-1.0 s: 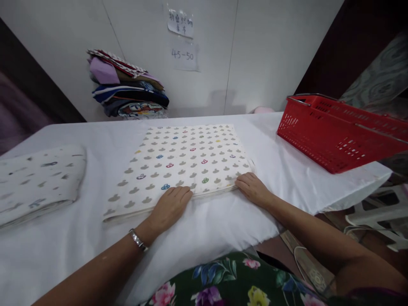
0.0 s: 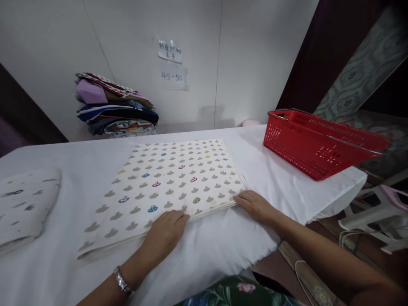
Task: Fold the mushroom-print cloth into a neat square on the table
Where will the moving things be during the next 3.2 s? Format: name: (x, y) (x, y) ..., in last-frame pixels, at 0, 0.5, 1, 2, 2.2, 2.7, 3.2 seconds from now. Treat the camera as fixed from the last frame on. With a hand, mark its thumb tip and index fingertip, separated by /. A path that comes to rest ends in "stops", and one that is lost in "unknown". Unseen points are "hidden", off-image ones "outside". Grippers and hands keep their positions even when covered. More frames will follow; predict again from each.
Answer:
left hand: (181, 221)/(187, 218) (177, 222)/(188, 218) (174, 225)/(187, 218) (145, 235)/(161, 227) (130, 238)/(149, 228) (134, 237)/(148, 224) (137, 239)/(146, 232)
right hand: (241, 204)/(232, 200) (246, 202)/(237, 197) (228, 207)/(219, 204) (204, 220)/(193, 216) (202, 220)/(193, 217) (181, 221)/(170, 218) (179, 224)/(169, 225)

